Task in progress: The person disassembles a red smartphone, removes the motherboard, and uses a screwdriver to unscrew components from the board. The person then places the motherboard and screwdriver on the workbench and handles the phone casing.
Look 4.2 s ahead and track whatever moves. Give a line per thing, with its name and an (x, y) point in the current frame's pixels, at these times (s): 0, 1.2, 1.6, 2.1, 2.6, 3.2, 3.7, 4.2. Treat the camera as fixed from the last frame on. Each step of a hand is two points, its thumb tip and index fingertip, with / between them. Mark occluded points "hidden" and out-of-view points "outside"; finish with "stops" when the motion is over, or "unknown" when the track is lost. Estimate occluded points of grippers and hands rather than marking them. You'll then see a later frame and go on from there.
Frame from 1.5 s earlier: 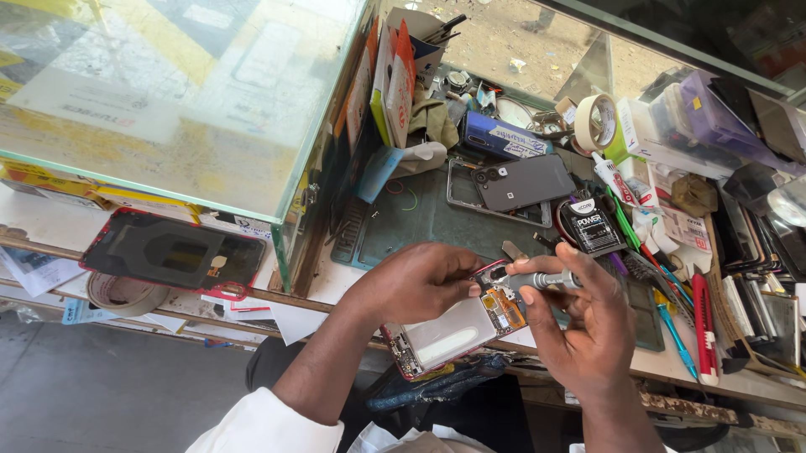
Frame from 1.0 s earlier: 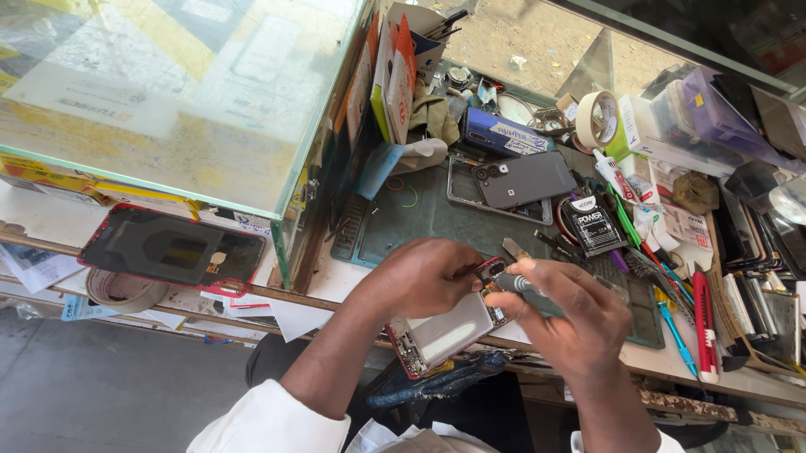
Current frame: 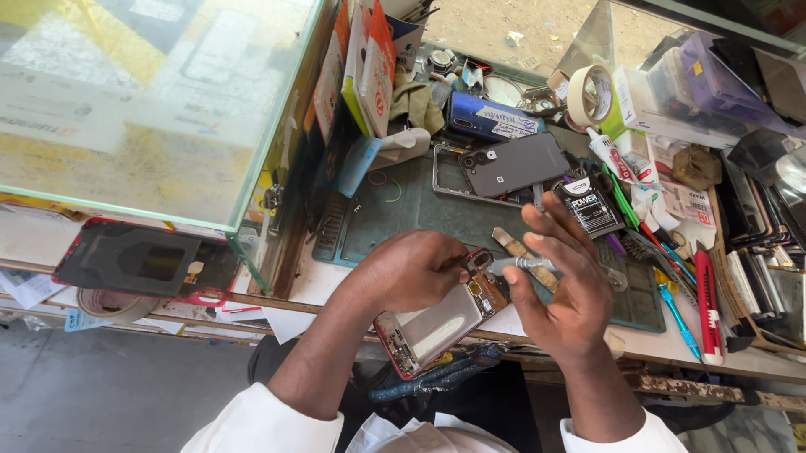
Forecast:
red smartphone frame: (437, 320) (525, 295) (536, 298) (570, 289) (578, 286) (577, 286) (572, 293) (554, 292)
grey precision screwdriver: (519, 264) (633, 225) (663, 217) (776, 172) (784, 173) (726, 195) (676, 242) (665, 233)
phone motherboard: (486, 288) (576, 260) (589, 260) (624, 248) (629, 246) (627, 246) (623, 253) (609, 254)
left hand: (465, 277)/(461, 273) (550, 248)/(545, 247) (563, 247)/(555, 248) (601, 239)/(588, 235) (605, 237)/(591, 238) (605, 240)/(586, 241) (598, 249)/(580, 245) (585, 249)/(574, 241)
right hand: (520, 270)/(531, 237) (621, 239)/(661, 182) (642, 239)/(709, 163) (750, 181)/(805, 134) (774, 166)/(786, 161) (713, 200)/(692, 201) (632, 247)/(637, 237) (617, 240)/(614, 250)

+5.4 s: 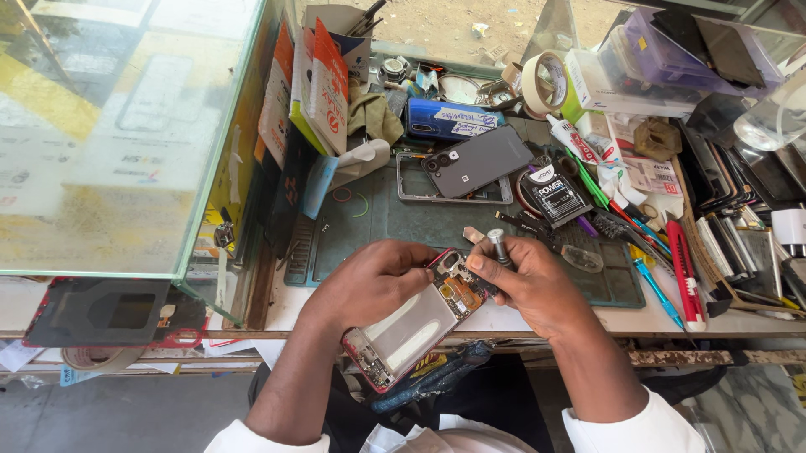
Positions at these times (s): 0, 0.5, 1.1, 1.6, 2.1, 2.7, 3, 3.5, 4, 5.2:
red smartphone frame: (412, 323) (414, 321) (417, 315) (418, 315) (423, 316) (431, 327) (429, 330) (431, 316) (428, 287) (424, 272)
grey precision screwdriver: (500, 249) (506, 247) (504, 246) (509, 246) (517, 242) (552, 247) (558, 260) (591, 261) (593, 264) (581, 338)
phone motherboard: (458, 284) (459, 282) (460, 274) (463, 276) (472, 276) (503, 282) (520, 295) (547, 289) (541, 294) (532, 328)
left hand: (426, 276)/(439, 265) (431, 274)/(441, 264) (439, 263)/(432, 267) (443, 263)/(438, 264) (451, 280)/(457, 251) (462, 297)/(467, 274) (457, 305)/(458, 278) (454, 291)/(446, 269) (440, 257)/(429, 237) (519, 333)/(527, 315)
right hand: (475, 259)/(476, 270) (472, 259)/(470, 255) (471, 256)/(467, 247) (474, 259)/(469, 249) (488, 252)/(482, 248) (523, 258)/(517, 253) (531, 272)/(526, 268) (566, 266)/(561, 262) (559, 272)/(552, 266) (549, 337)/(546, 306)

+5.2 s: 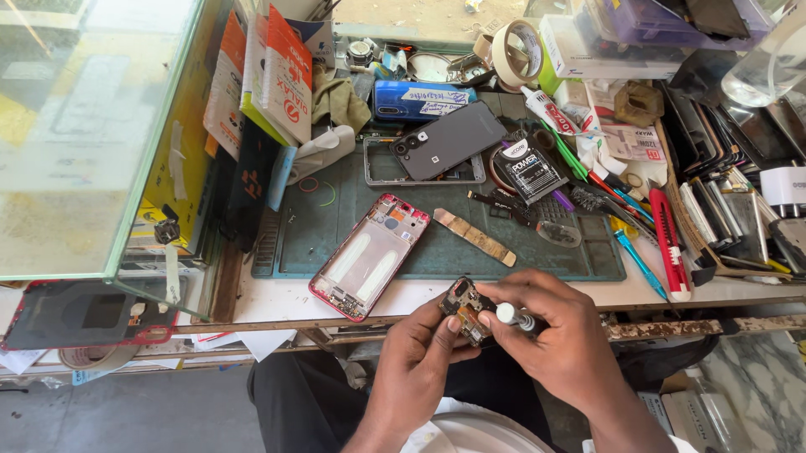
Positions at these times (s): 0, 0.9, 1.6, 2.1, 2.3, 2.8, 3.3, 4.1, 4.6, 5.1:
grey precision screwdriver: (520, 320) (537, 316) (523, 351) (544, 369) (554, 372) (558, 372) (579, 348) (564, 335) (564, 324) (558, 327)
phone motherboard: (470, 311) (473, 322) (471, 328) (490, 349) (491, 346) (489, 340) (490, 324) (474, 325) stops
left hand: (454, 317)/(469, 296) (457, 331)/(470, 301) (458, 345)/(466, 299) (454, 372)/(476, 318) (462, 369)/(476, 321) (455, 369)/(472, 320) (488, 364)/(478, 316) (487, 365)/(450, 292) (488, 362)/(451, 291) (487, 366)/(448, 297)
right hand: (486, 320)/(482, 285) (496, 328)/(497, 302) (480, 341)/(487, 312) (498, 351)/(507, 326) (503, 349)/(516, 331) (509, 357)/(527, 321) (520, 349)/(523, 315) (515, 334)/(506, 309) (516, 328)/(506, 309) (513, 335)/(505, 314)

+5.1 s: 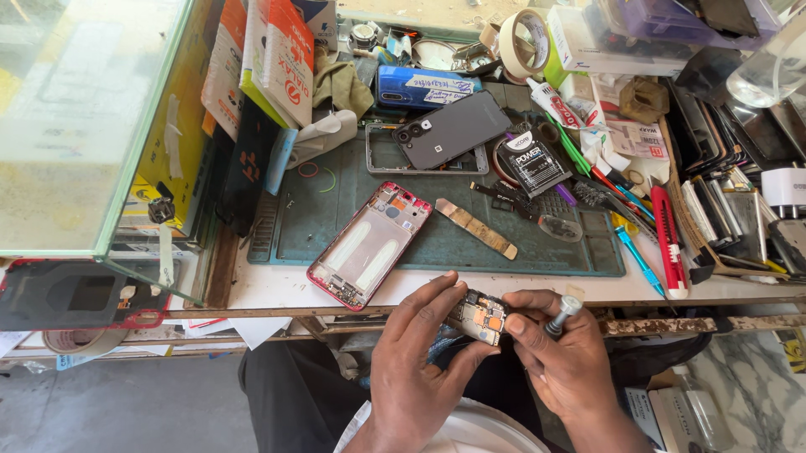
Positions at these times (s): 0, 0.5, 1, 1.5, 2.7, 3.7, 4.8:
grey precision screwdriver: (562, 317) (567, 312) (562, 335) (535, 314) (525, 318) (522, 324) (528, 317)
phone motherboard: (480, 316) (481, 313) (488, 324) (474, 336) (456, 324) (464, 323) (454, 324)
left hand: (496, 352)/(460, 286) (496, 347)/(460, 281) (502, 363)/(486, 292) (464, 321)/(488, 325) (466, 326)/(466, 312) (470, 331)/(471, 311) (457, 316)/(467, 304)
right hand: (518, 325)/(511, 304) (517, 323)/(514, 298) (509, 333)/(506, 301) (490, 319)/(491, 294) (482, 332)/(482, 313) (481, 334)/(483, 322) (483, 331)/(481, 315)

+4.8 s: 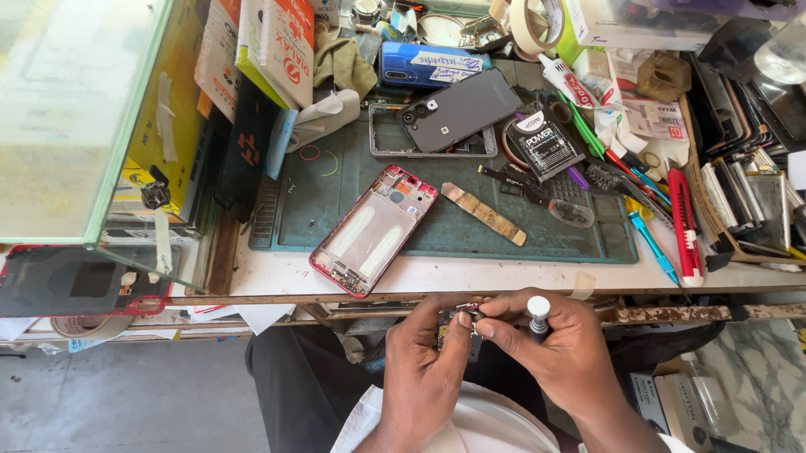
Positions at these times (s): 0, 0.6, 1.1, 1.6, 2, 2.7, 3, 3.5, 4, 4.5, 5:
grey precision screwdriver: (538, 317) (536, 314) (530, 308) (524, 314) (513, 323) (621, 267) (668, 208) (598, 138) (563, 264) (548, 300) (545, 307)
phone motherboard: (458, 323) (462, 323) (455, 319) (450, 321) (447, 321) (461, 335) (468, 337) (467, 348) (436, 311) (443, 321) (446, 329)
small metal bracket with black strip: hidden hidden hidden hidden hidden (550, 272) (591, 210) (545, 165) (506, 295) (502, 320) (503, 332)
left hand: (462, 317)/(473, 303) (461, 315)/(478, 305) (462, 312)/(476, 307) (456, 310)/(472, 312) (454, 313)/(470, 310) (437, 312)/(468, 298) (459, 318)/(478, 301) (458, 332)/(475, 311) (475, 314)/(458, 280) (480, 320)/(467, 295) (482, 332)/(471, 298)
right hand: (490, 331)/(487, 313) (489, 321)/(484, 304) (483, 320)/(478, 305) (478, 324)/(472, 305) (475, 334)/(469, 313) (574, 282)/(579, 258) (608, 219)/(618, 196) (559, 156)/(563, 142) (527, 291)/(521, 270) (514, 319)/(505, 300) (514, 325)/(506, 313)

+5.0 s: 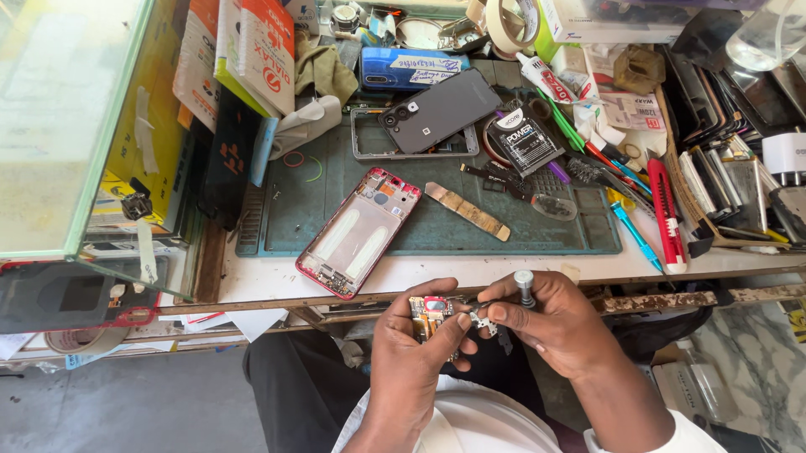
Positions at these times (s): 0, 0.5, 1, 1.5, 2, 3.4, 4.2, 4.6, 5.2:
grey precision screwdriver: (526, 292) (526, 292) (559, 283) (588, 271) (567, 212) (515, 281) (540, 298) (526, 307) (511, 303)
phone motherboard: (431, 317) (425, 311) (428, 305) (450, 259) (443, 279) (464, 285) (467, 296) (447, 302) (445, 320)
small metal bracket with black strip: (486, 317) (479, 313) (501, 297) (527, 280) (520, 220) (505, 219) stops
left hand: (465, 317)/(454, 286) (455, 307)/(446, 282) (447, 291)/(449, 279) (417, 239)/(452, 224) (406, 256)/(442, 240) (465, 260)/(477, 255) (477, 298)/(478, 271) (452, 309)/(451, 289) (440, 317)/(447, 298)
right hand: (498, 311)/(490, 300) (492, 310)/(480, 295) (520, 292)/(512, 278) (551, 278)/(543, 263) (535, 214)/(534, 196) (483, 292)/(479, 250) (497, 315)/(511, 268) (489, 329)/(487, 291) (479, 332)/(477, 303)

